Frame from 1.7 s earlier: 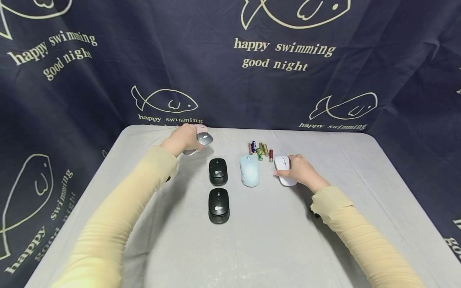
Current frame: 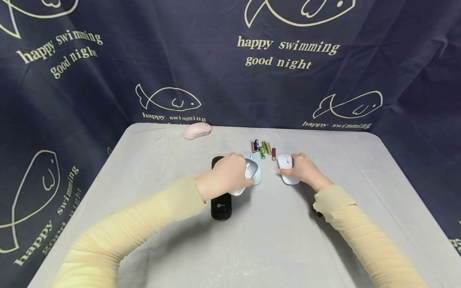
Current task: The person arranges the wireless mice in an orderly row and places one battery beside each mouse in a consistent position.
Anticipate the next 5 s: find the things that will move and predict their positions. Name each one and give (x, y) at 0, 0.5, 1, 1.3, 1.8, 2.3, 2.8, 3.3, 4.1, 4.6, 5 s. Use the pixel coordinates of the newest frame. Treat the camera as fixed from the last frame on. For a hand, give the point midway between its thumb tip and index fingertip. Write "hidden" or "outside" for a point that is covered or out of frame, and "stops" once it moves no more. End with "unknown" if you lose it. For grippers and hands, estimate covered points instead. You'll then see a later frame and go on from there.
silver wireless mouse: (244, 175) (254, 190) (256, 196) (257, 200) (257, 202) stops
left hand: (251, 178) (260, 190) (263, 197) (264, 200) (264, 201) (265, 201) (269, 202) (264, 211) (263, 211) (265, 210) (266, 205)

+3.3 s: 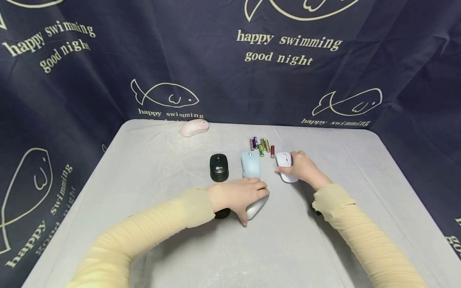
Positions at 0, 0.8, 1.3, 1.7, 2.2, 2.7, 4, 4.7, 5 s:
left hand: (263, 210) (262, 210) (265, 209) (266, 204) (267, 202) (268, 207) (268, 204) (247, 172) (228, 154)

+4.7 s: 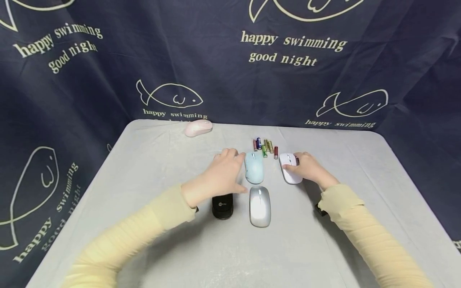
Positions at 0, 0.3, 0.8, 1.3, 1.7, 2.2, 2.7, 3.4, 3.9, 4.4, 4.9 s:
left hand: (251, 172) (232, 154) (219, 137) (212, 125) (208, 126) (198, 128) (199, 129) (199, 130) (199, 133) stops

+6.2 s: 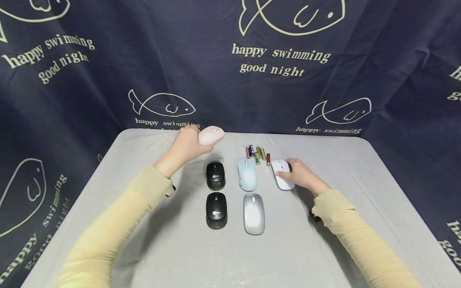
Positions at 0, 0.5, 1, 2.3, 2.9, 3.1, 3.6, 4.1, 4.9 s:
pink wireless mouse: (209, 136) (222, 148) (238, 166) (276, 193) (284, 204) (287, 207) (285, 212) (284, 214) (284, 216)
left hand: (209, 142) (221, 153) (236, 172) (275, 199) (286, 207) (290, 209) (290, 214) (288, 216) (287, 218)

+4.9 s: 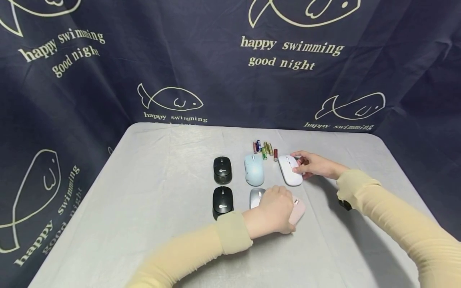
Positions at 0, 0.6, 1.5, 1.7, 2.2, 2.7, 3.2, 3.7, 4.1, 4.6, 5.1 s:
pink wireless mouse: (291, 213) (290, 215) (291, 215) (295, 215) (300, 211) stops
left hand: (294, 214) (294, 216) (295, 220) (300, 219) (305, 213) (309, 213) (310, 211) (311, 212) (308, 212) (299, 198) (283, 170)

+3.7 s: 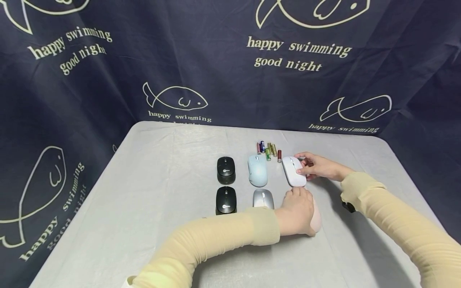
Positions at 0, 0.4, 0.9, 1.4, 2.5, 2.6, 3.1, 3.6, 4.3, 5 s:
left hand: (315, 214) (312, 214) (304, 200) (287, 171) (264, 144) (263, 144) (263, 150) (264, 150) (262, 147) (258, 141)

